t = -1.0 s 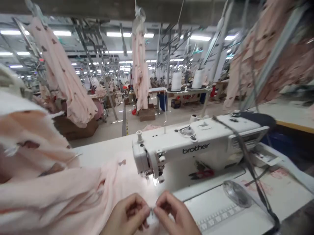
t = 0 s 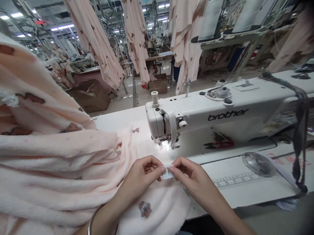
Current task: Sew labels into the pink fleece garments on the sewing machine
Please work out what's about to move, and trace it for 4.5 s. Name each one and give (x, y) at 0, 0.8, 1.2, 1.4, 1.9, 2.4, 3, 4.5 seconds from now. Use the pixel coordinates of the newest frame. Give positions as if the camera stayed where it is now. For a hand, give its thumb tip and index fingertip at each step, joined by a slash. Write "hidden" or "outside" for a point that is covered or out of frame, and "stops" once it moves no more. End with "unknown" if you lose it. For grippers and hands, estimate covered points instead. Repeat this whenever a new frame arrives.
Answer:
pink fleece garment with bear print: (74, 166) (85, 168) (92, 162) (95, 161) (95, 161) (94, 162) (90, 164) (94, 162)
small white printed label: (167, 173) (160, 158) (165, 156) (165, 156) (164, 156) (164, 156) (163, 157) (161, 151)
left hand: (167, 168)/(164, 171) (160, 153)/(159, 158) (163, 154)/(161, 158) (163, 153)/(161, 159) (163, 153)/(160, 158) (162, 153)/(161, 157) (142, 146)/(144, 148) (160, 177)/(162, 156)
right hand: (170, 166)/(173, 175) (177, 180)/(170, 175) (174, 167)/(170, 159) (173, 167)/(169, 157) (172, 168)/(168, 157) (172, 168)/(168, 157) (173, 168)/(167, 157) (171, 163)/(163, 155)

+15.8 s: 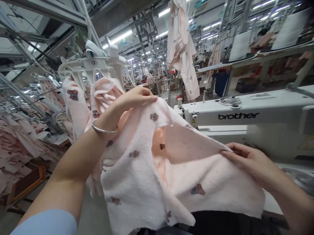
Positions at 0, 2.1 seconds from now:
pink fleece garment with bear print: (152, 160) (131, 160)
left hand: (158, 100)/(151, 104) (98, 156)/(115, 147)
right hand: (222, 149)/(221, 154) (184, 146)/(178, 122)

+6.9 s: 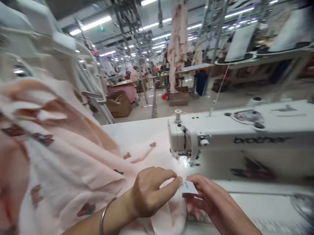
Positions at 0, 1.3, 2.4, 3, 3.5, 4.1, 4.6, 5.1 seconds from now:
pink fleece garment with bear print: (83, 173) (120, 178) (124, 175) (124, 176) stops
small white printed label: (188, 187) (177, 171) hidden (177, 174) (183, 176) stops
left hand: (172, 185)/(182, 182) (176, 167)/(175, 170) (174, 160)/(174, 164) (176, 169)/(175, 172) (183, 172)/(181, 175) stops
right hand: (194, 179)/(190, 195) (191, 196)/(186, 195) (194, 198)/(184, 201) (193, 191)/(187, 186) (193, 197)/(186, 188) (193, 192)/(188, 179) stops

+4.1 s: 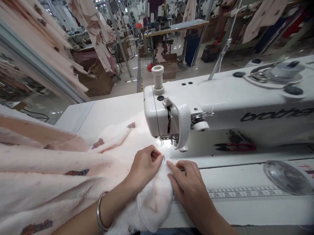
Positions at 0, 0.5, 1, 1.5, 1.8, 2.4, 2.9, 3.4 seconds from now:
pink fleece garment with bear print: (84, 180) (83, 180) (84, 179) (84, 179) (82, 180) (84, 177) (84, 170) (85, 169)
small white printed label: (164, 159) (165, 160) (165, 160) (165, 161) (164, 160) (164, 159) (161, 147) (160, 145)
left hand: (162, 155)/(161, 159) (163, 155)/(161, 159) (163, 156)/(162, 159) (163, 156)/(161, 159) (160, 161)/(163, 155) (159, 186)/(166, 163) (155, 172)/(160, 153) (154, 169)/(159, 151)
right hand: (173, 174)/(169, 162) (173, 174)/(168, 162) (174, 174)/(169, 162) (174, 174)/(169, 162) (174, 174)/(168, 164) (173, 174)/(166, 162) (166, 159)/(161, 150) (165, 157)/(160, 148)

